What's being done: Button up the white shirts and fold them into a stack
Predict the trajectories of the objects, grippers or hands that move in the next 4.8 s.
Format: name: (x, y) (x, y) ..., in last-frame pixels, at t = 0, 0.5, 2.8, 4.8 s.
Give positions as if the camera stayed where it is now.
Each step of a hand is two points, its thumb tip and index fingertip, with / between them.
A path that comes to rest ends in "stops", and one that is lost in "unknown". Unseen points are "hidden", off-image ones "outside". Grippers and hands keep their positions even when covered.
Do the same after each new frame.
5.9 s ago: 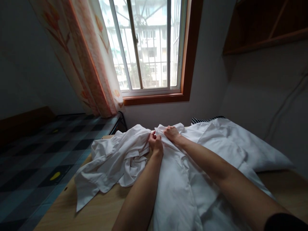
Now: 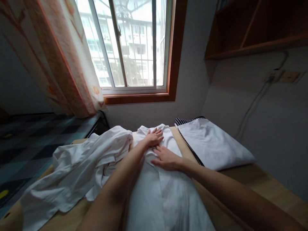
white button-up shirt: (163, 180) (165, 191) outside (170, 202)
right hand: (150, 161)/(150, 148) outside (246, 193)/(225, 180) (185, 176)/(181, 173)

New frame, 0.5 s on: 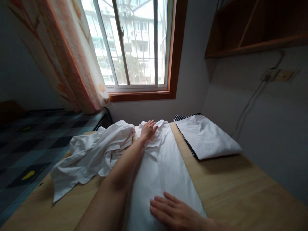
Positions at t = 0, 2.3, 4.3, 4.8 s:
white button-up shirt: (161, 173) outside (165, 182) (166, 181)
left hand: (158, 128)/(157, 124) (131, 177)/(136, 179) unknown
right hand: outside/(150, 213) (213, 162)/(203, 158) (178, 162)/(175, 159) (177, 147)/(173, 146)

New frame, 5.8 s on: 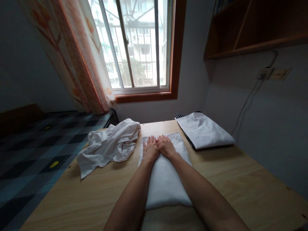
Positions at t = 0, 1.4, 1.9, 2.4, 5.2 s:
white button-up shirt: (165, 170) (167, 173) (176, 144) (203, 128) (217, 139)
white button-up shirt: (111, 144) (111, 144) (111, 144) (111, 144) (153, 145)
left hand: (157, 144)/(156, 137) (144, 157)/(140, 156) (162, 154)/(161, 141) (195, 137)/(187, 131) (110, 143)/(110, 136)
right hand: (157, 140)/(157, 138) (188, 166)/(186, 162) (191, 136)/(182, 128) (210, 125)/(211, 122) (201, 145)/(204, 134)

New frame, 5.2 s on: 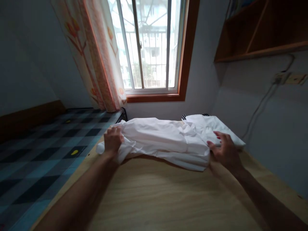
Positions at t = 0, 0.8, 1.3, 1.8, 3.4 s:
white button-up shirt: (161, 140) (163, 138) (158, 140) (156, 161) (161, 179)
right hand: (206, 143)/(210, 133) (199, 115)/(202, 111) (189, 150)/(188, 150) unknown

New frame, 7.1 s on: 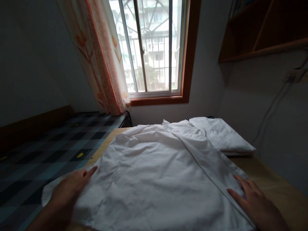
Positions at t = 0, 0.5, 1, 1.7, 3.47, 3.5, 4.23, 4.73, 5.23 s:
white button-up shirt: (156, 176) (157, 176) (154, 176) (174, 174) (170, 174) (171, 175) (167, 172) (164, 170) (163, 172)
right hand: (231, 187)/(233, 178) (243, 189)/(241, 186) (212, 215)/(211, 213) (220, 185)/(218, 173) (164, 162)/(167, 160) (165, 161)/(167, 159) (161, 170)/(157, 173) (183, 219)/(171, 185) outside/(164, 194)

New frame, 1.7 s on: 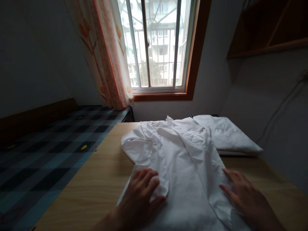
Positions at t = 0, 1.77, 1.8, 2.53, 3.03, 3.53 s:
white button-up shirt: (178, 170) (174, 170) (174, 171) (170, 167) (167, 166) (167, 168)
right hand: (223, 183)/(222, 172) (168, 158)/(171, 156) (169, 157)/(171, 155) (164, 166)/(161, 168) (186, 214)/(175, 181) outside/(168, 189)

